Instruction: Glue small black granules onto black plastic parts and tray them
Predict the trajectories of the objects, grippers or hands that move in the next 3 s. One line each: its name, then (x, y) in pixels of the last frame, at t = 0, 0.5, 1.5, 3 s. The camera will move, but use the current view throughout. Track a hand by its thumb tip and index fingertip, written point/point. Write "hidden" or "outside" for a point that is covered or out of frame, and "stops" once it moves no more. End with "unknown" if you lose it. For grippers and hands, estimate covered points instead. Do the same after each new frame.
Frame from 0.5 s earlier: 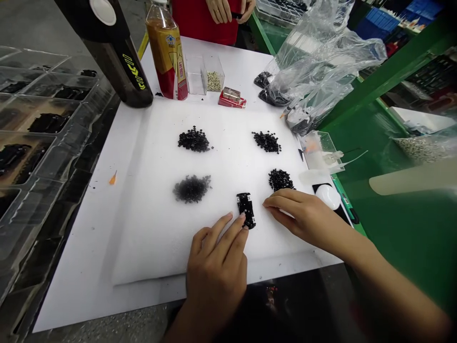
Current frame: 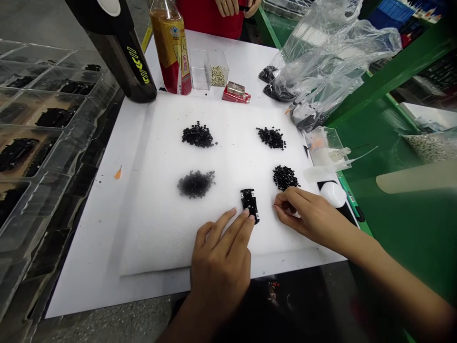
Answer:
small black granule: (274, 205) (276, 209) (249, 220) (257, 221)
left hand: (237, 237)/(255, 219) (232, 225)/(250, 205) (237, 224)/(247, 201) (234, 227)/(248, 207)
right hand: (279, 206)/(278, 208) (281, 213)/(279, 211) (261, 230)/(248, 219) (265, 238)/(259, 219)

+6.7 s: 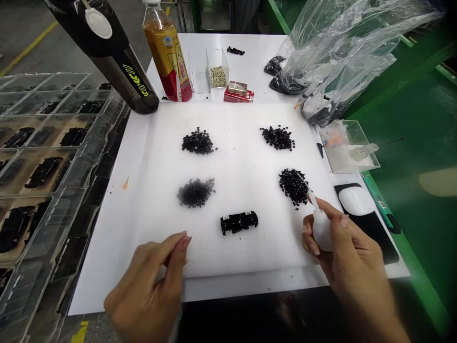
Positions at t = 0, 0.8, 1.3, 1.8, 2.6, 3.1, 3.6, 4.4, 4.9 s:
black plastic chassis part: (239, 223) (242, 218) (242, 217) (242, 218) (243, 218) (242, 220) (247, 219) (253, 219) (253, 218)
white glue bottle with thin nozzle: (322, 229) (341, 224) (329, 226) (327, 225) (327, 225) (340, 227) (334, 222) (328, 222) (327, 221)
left hand: (183, 242)/(190, 232) (250, 226)/(252, 209) (251, 224)/(251, 208) (251, 224)/(251, 207) (251, 225)/(250, 208) (250, 226)/(250, 208) (245, 228)/(252, 211) stops
right hand: (335, 215)/(312, 204) (332, 205)/(343, 236) (315, 204)/(323, 230) (312, 205)/(327, 233) (313, 204)/(323, 229) (328, 209)/(340, 236) (321, 206)/(328, 222) (316, 208)/(324, 221) (315, 207)/(323, 217)

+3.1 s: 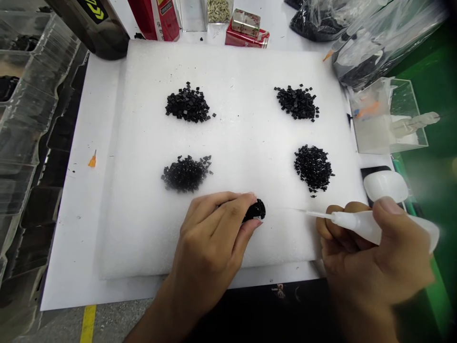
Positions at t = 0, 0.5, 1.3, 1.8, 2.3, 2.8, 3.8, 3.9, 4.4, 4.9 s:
black plastic chassis part: (245, 210) (251, 209) (259, 210) (259, 209) (258, 209) (250, 209) stops
white glue bottle with thin nozzle: (386, 229) (374, 220) (365, 219) (365, 218) (368, 219) (377, 154) (340, 121) stops
thin metal needle tool: hidden hidden hidden hidden hidden hidden hidden (332, 180) (302, 187) (317, 196)
left hand: (255, 218)/(256, 196) (249, 220)/(259, 200) (250, 223)/(260, 205) (252, 222)/(260, 203) (252, 220)/(261, 203) (250, 218)/(258, 199) (245, 220)/(258, 207) (245, 220)/(258, 207) (247, 218)/(258, 206) (247, 219)/(258, 210)
right hand: (365, 201)/(377, 237) (353, 197)/(358, 216) (345, 198)/(354, 215) (344, 197)/(352, 211) (345, 197)/(357, 217) (383, 152)/(383, 137) unknown

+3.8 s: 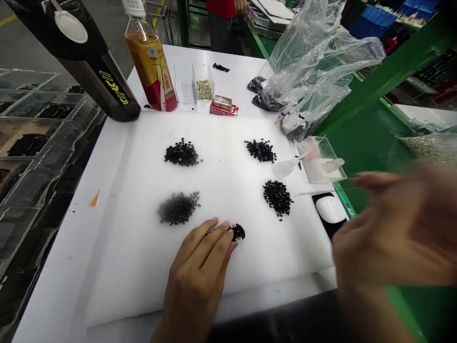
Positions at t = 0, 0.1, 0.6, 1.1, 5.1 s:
thin metal needle tool: hidden (276, 208) (262, 214) (272, 220) hidden
left hand: (228, 245)/(237, 233) (228, 245)/(237, 232) (230, 243)/(237, 231) (230, 244)/(237, 235) outside

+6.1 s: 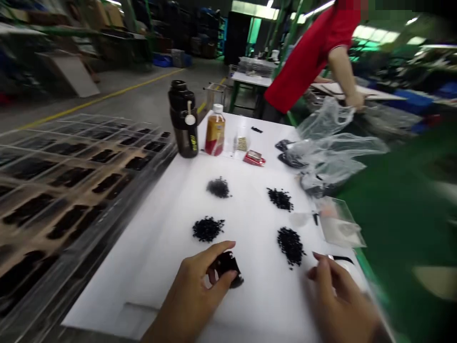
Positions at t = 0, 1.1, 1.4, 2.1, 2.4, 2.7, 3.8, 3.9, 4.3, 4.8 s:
black plastic chassis part: (226, 267) (246, 258) (252, 256) stops
white glue bottle with thin nozzle: (300, 219) (324, 285) (325, 293) (325, 298) (324, 297) (323, 296) (324, 294) (324, 294) (322, 293) (313, 288)
right hand: (325, 263)/(325, 259) (338, 259)/(326, 274) (322, 267)/(324, 297) (313, 268)/(308, 290) (311, 269)/(314, 300) (309, 268)/(318, 298) (313, 267)/(322, 295) unknown

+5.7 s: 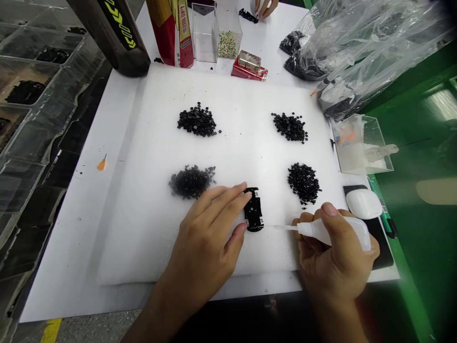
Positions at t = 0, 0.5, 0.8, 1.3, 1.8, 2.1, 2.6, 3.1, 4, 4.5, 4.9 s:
white glue bottle with thin nozzle: (336, 232) (336, 232) (336, 232) (361, 169) (336, 177) stops
small black granule: hidden hidden hidden hidden (306, 206) (304, 209) (269, 249) (277, 266) (259, 229) stops
left hand: (241, 218)/(254, 194) (241, 219)/(254, 195) (242, 219)/(254, 195) (241, 219)/(254, 195) (243, 222)/(257, 199) (240, 229)/(256, 212) (274, 254)/(288, 261) (275, 256)/(283, 282) (236, 231)/(254, 200) (238, 231)/(254, 203) (238, 230)/(253, 204)
right hand: (320, 206)/(321, 225) (320, 206)/(323, 222) (320, 206)/(322, 222) (359, 169)/(363, 161) (319, 215)/(311, 211) (311, 218)/(307, 218) (284, 272)/(272, 255) (308, 308)/(271, 279) (275, 236)/(263, 229) (274, 244)/(263, 229) (272, 242)/(265, 230)

